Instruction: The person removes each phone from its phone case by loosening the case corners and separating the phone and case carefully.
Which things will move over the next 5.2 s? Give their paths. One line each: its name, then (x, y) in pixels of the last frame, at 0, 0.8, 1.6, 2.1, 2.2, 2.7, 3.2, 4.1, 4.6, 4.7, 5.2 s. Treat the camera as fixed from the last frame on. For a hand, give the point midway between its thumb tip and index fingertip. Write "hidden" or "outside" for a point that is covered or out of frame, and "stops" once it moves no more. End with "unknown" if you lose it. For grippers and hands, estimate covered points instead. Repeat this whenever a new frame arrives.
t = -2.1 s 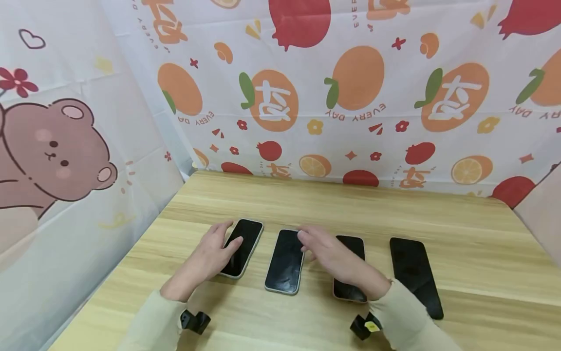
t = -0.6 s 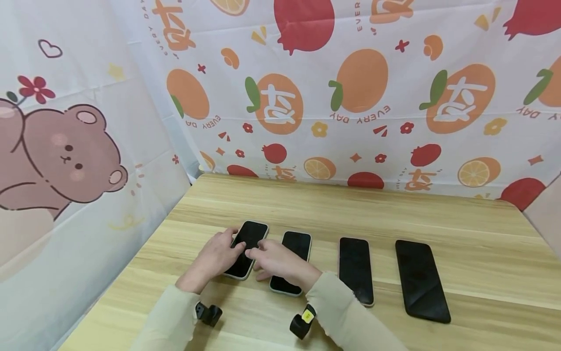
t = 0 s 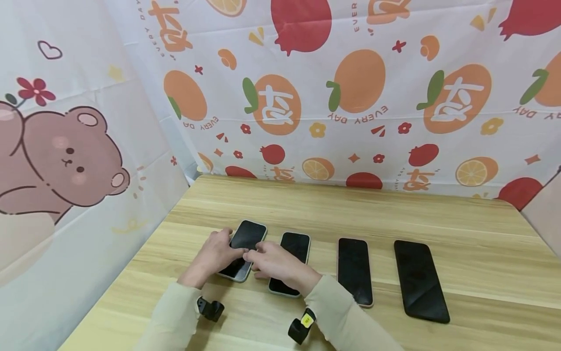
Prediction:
black-screen smartphone: (244, 249) (242, 251) (261, 238) (287, 240) (291, 243) (308, 253) (320, 257) (317, 252) (315, 240) stops
light blue phone case: (244, 249) (242, 251) (261, 238) (287, 240) (291, 243) (308, 253) (320, 257) (317, 252) (315, 240) stops
left hand: (222, 243) (223, 239) (241, 227) (267, 229) (271, 232) (291, 242) (303, 243) (299, 240) (293, 229) stops
right hand: (230, 256) (234, 251) (264, 230) (293, 220) (297, 221) (310, 224) (323, 224) (322, 238) (313, 269) (313, 263) (317, 257)

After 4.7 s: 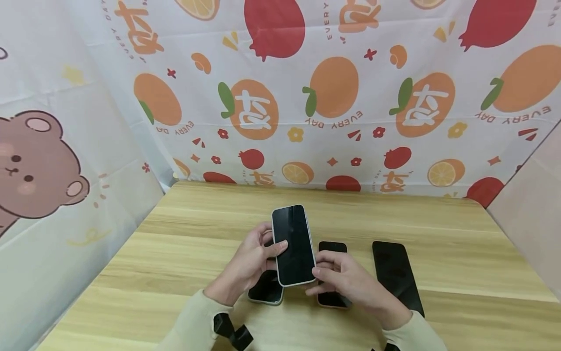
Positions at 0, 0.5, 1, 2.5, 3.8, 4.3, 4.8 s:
right hand: (292, 269) (296, 263) (293, 264) (303, 257) (306, 262) (299, 261) (299, 264)

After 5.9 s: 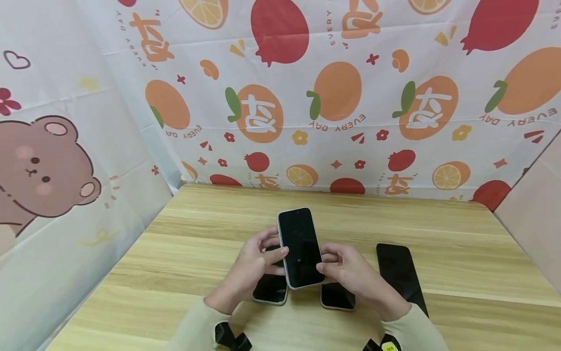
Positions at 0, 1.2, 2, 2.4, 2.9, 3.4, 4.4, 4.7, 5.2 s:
black-screen smartphone: (301, 248) (309, 226) (298, 215) stops
light blue phone case: (301, 248) (243, 244) (223, 254) (221, 257) (222, 259) (224, 264) (234, 259) stops
left hand: (272, 239) (221, 238) (211, 244) (207, 248) (208, 255) (209, 257) (208, 257) (206, 252) (215, 244)
right hand: (299, 263) (305, 237) (291, 226) (292, 225) (293, 227) (292, 231) (294, 228) (297, 223) (302, 230)

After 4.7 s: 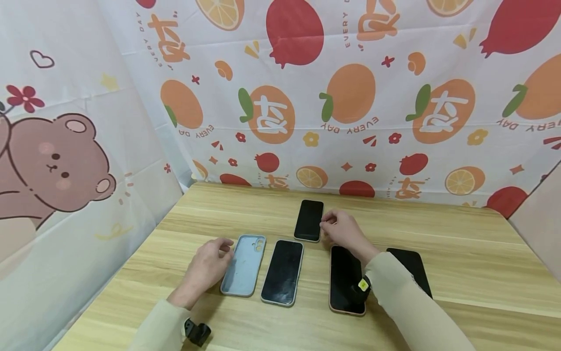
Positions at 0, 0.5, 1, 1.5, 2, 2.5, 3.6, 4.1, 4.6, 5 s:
left hand: (216, 250) (225, 243) (248, 249) (258, 255) (263, 259) (264, 256) (266, 253) (265, 257) (266, 259) (272, 257)
right hand: (307, 224) (312, 232) (307, 247) (292, 259) (285, 267) (283, 268) (287, 268) (283, 268) (283, 267) (295, 254)

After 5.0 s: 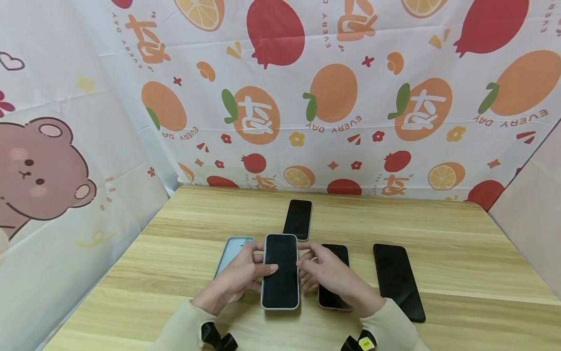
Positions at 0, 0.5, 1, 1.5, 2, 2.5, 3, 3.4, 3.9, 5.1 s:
smartphone in a pale grey case: (280, 271) (296, 278) (304, 282) (305, 281) (305, 282) (306, 280) (302, 275) (300, 269) (304, 266) (305, 266)
left hand: (260, 258) (276, 263) (285, 266) (287, 264) (287, 264) (288, 262) (282, 259) (278, 255) stops
right hand: (282, 254) (296, 245) (301, 243) (303, 242) (304, 242) (304, 239) (299, 241) (298, 281) (300, 284) (302, 287)

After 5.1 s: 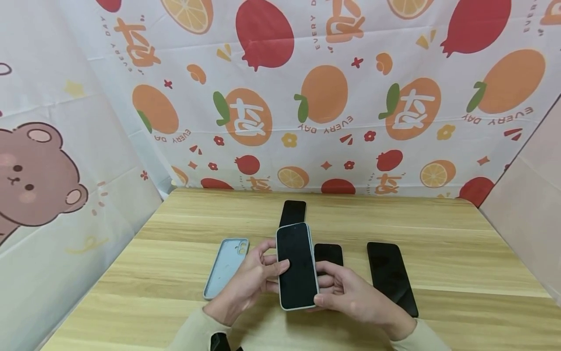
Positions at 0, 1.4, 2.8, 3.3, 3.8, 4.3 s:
right hand: (295, 287) (296, 287) (307, 274) stops

